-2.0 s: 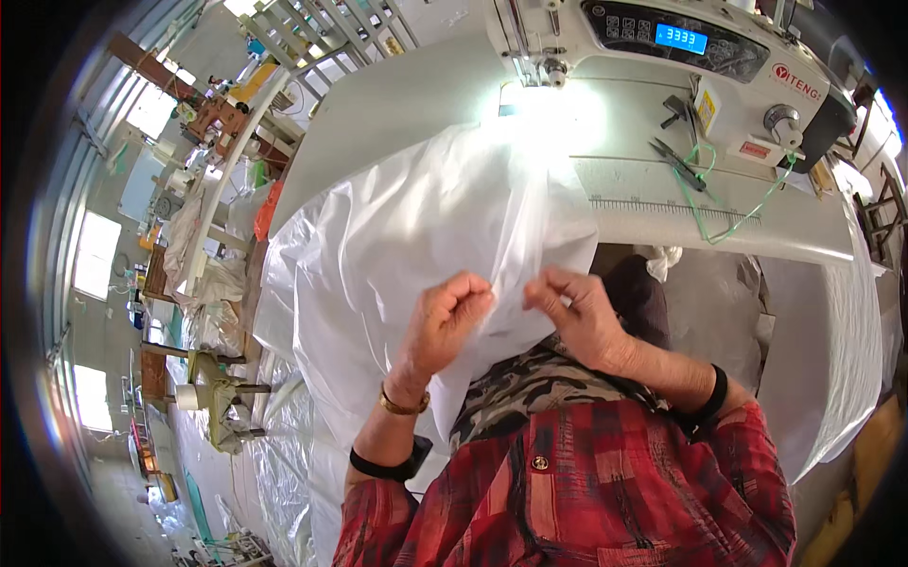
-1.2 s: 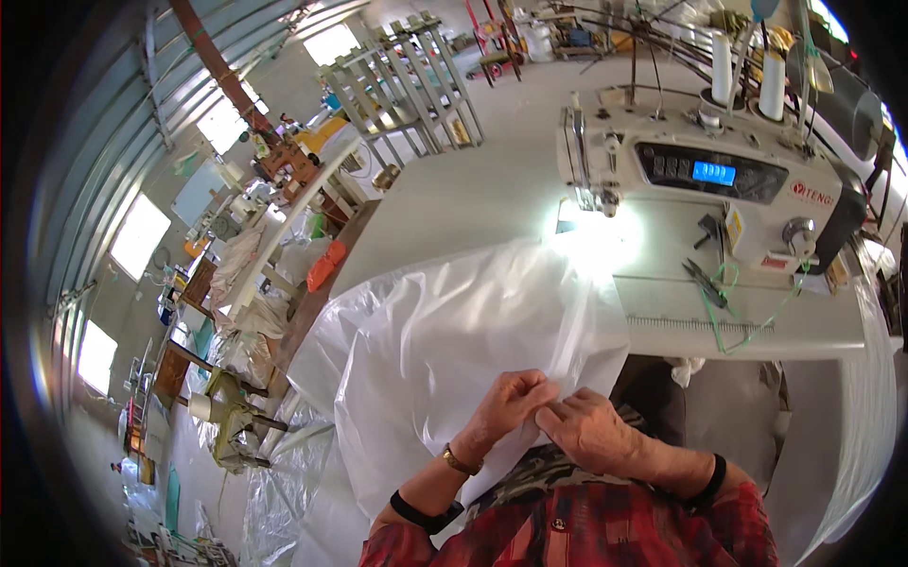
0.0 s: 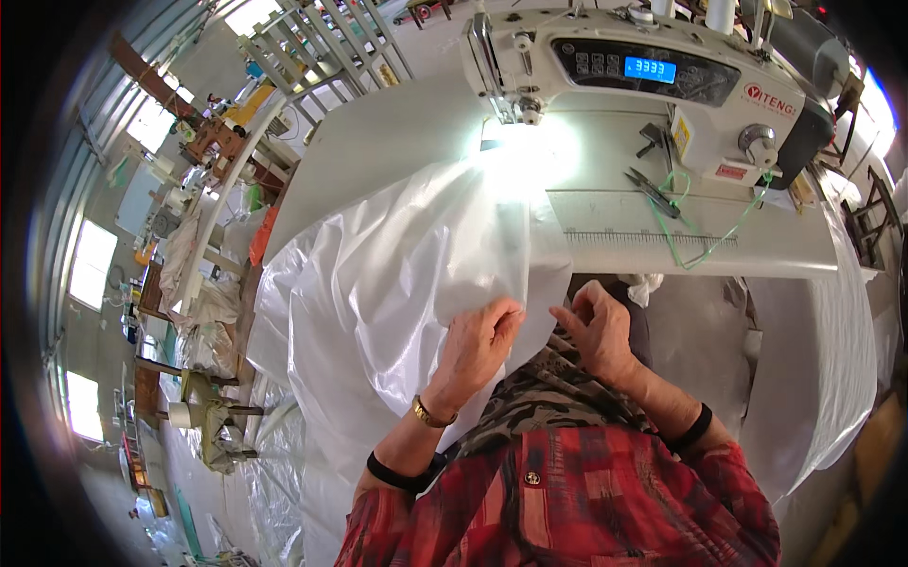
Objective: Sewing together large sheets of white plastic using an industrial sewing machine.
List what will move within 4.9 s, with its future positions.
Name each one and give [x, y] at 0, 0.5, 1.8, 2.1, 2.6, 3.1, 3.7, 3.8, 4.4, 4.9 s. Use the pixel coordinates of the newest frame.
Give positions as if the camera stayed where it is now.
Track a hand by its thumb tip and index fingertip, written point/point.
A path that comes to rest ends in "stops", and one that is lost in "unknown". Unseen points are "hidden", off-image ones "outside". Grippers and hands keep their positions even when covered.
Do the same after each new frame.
large white plastic sheeting: [404, 291] [403, 294] [404, 266] [409, 253] [415, 264] [422, 269] [418, 272] [419, 274] [419, 268] [419, 266]
left hand: [522, 317]/[513, 315] [517, 315]/[507, 318] [494, 307]/[476, 312] [499, 299]/[475, 304] [472, 177]/[462, 174] [489, 170]/[483, 169] [519, 162]/[500, 165] [529, 172]/[502, 176] [509, 174]/[499, 175] [517, 171]/[503, 177]
right hand: [553, 319]/[574, 312] [539, 328]/[544, 328] [527, 269]/[522, 247] [523, 246]/[515, 232] [521, 252]/[514, 240] [523, 251]/[517, 242] [517, 258]/[516, 249] stops

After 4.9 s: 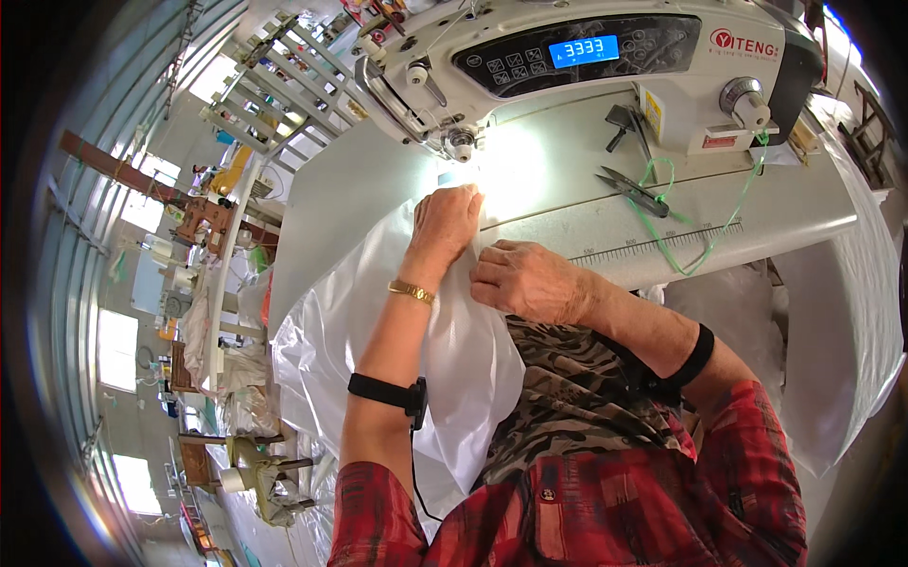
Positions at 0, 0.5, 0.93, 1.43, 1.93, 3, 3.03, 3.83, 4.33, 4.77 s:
large white plastic sheeting: [397, 329] [394, 335] [393, 338] [395, 345] [397, 346] [398, 350] [399, 348] [393, 351] [392, 350] [387, 347]
left hand: [478, 198]/[466, 208] [474, 205]/[468, 213] [475, 212]/[469, 217] [470, 205]/[467, 195] [487, 214]/[480, 200] [484, 211]/[482, 193] [485, 212]/[484, 195] [494, 226]/[483, 211] [492, 223]/[477, 199] [490, 221]/[476, 195]
right hand: [493, 299]/[493, 290] [493, 302]/[488, 291] [494, 302]/[488, 292] [498, 182]/[491, 175] [482, 184]/[481, 178] [494, 184]/[489, 177] [497, 186]/[489, 178] [500, 199]/[496, 191] stops

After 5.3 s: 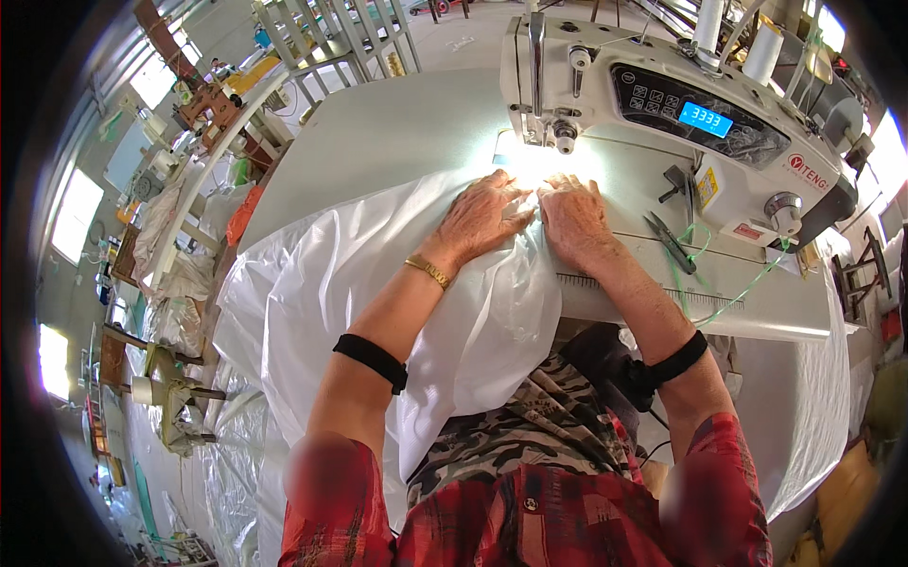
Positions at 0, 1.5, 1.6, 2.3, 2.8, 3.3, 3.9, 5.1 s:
large white plastic sheeting: [383, 298] [373, 315] [373, 315] [367, 330] [401, 313] [394, 333] stops
left hand: [537, 216]/[526, 188] [511, 286]/[504, 246] [511, 322]/[502, 269] [336, 486]/[340, 474] [332, 440]/[337, 450] [462, 440]/[429, 413] [467, 387]/[460, 373] [474, 385]/[469, 391]
right hand: [550, 210]/[547, 204] [570, 310]/[570, 277] [574, 327]/[577, 293] [498, 386]/[493, 376] [588, 383]/[584, 373] [467, 406]/[478, 393] [466, 479]/[467, 467] [464, 445]/[478, 437]

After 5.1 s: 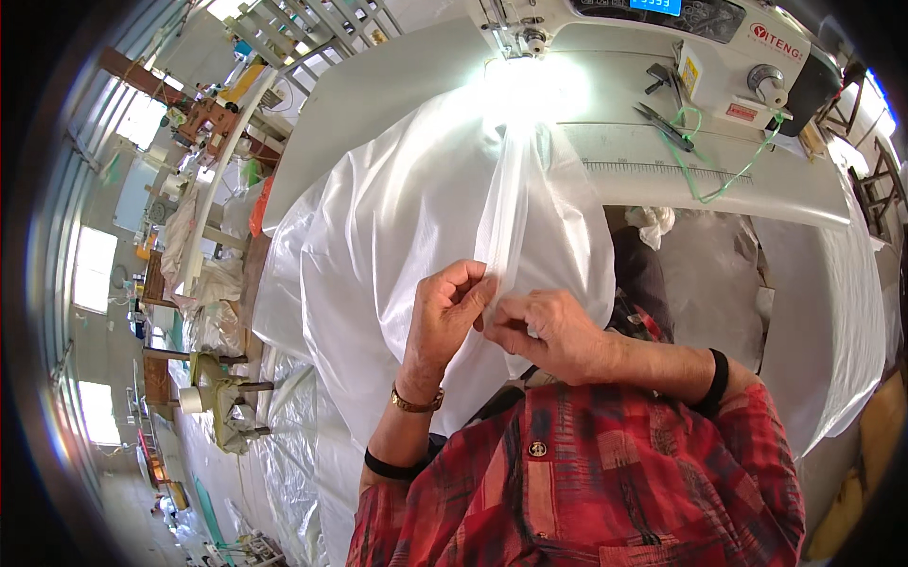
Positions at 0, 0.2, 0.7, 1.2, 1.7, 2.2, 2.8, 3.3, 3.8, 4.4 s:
large white plastic sheeting: [418, 241] [427, 236] [426, 237] [431, 221] [411, 237] [401, 244] [408, 230] [381, 190] [383, 231] [376, 245]
left hand: [495, 277]/[491, 288] [490, 274]/[488, 287] [477, 269]/[472, 284] [474, 235]/[459, 242] [522, 256]/[505, 266] [530, 276]/[520, 279] [502, 275]/[494, 290] [436, 241]/[426, 243] [467, 299]/[466, 297] [466, 302]/[468, 270]
right hand: [491, 339]/[505, 330] [485, 355]/[499, 344] [495, 345]/[492, 324] [418, 295]/[410, 281] [606, 264]/[616, 254] [544, 295]/[560, 294] [520, 335]/[520, 312] [354, 284]/[353, 280] [498, 241]/[503, 235] [497, 195]/[496, 186]

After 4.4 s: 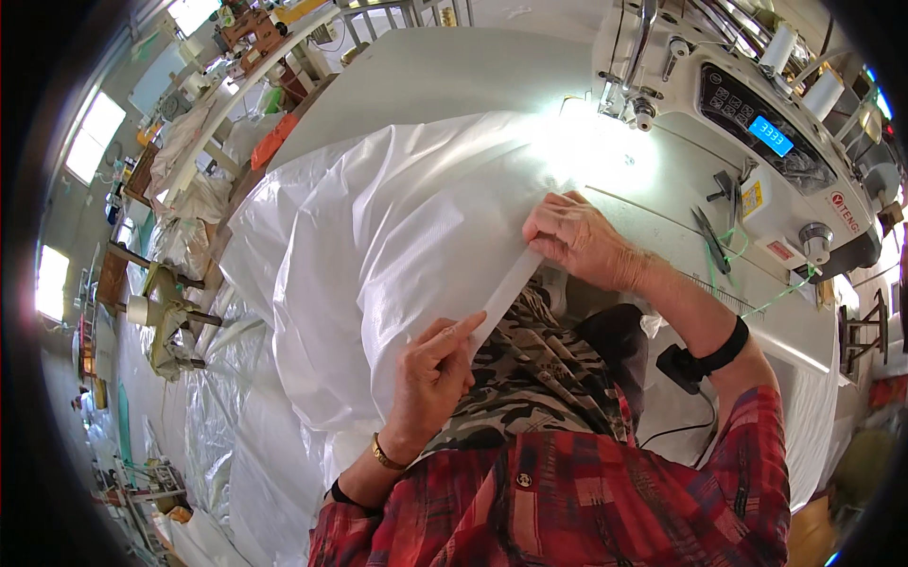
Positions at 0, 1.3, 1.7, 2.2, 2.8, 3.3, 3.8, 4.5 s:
large white plastic sheeting: [390, 255] [371, 256] [370, 255] [373, 251] [404, 247] [415, 227] [434, 180] [405, 221]
left hand: [466, 347]/[479, 317] [476, 313]/[487, 289] [491, 297]/[495, 288] [481, 300]/[484, 285] [515, 330]/[528, 316] [534, 300]/[537, 297] [573, 198]/[564, 203] [446, 361]/[427, 338]
right hand: [533, 248]/[536, 238] [522, 261]/[542, 241] [547, 225]/[568, 208] [565, 192]/[583, 175] [580, 177]/[601, 162] [577, 181]/[598, 167] [586, 178]/[595, 165] [601, 177]/[609, 152]

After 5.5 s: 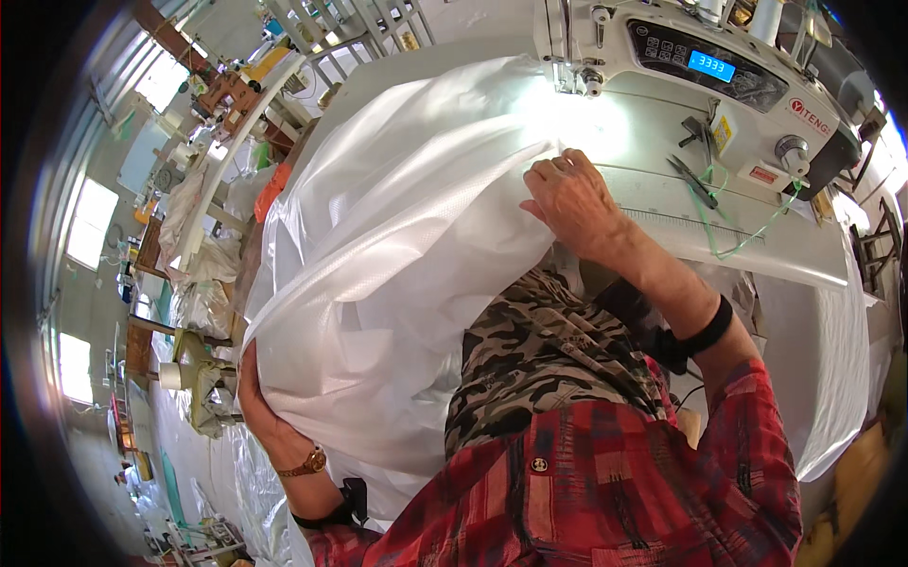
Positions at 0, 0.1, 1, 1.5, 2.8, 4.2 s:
large white plastic sheeting: [397, 248] [395, 249] [427, 268] [434, 269] [465, 256] [472, 280]
left hand: [251, 343]/[271, 321] [247, 340]/[264, 318] [304, 336]/[308, 336] [362, 369]/[369, 386] [405, 388]/[383, 365] [525, 354]/[517, 362]
right hand: [531, 203]/[538, 185] [534, 207]/[550, 193] [607, 365]/[585, 358] [545, 304]/[536, 290] [498, 391]/[491, 378] [569, 377]/[575, 368]

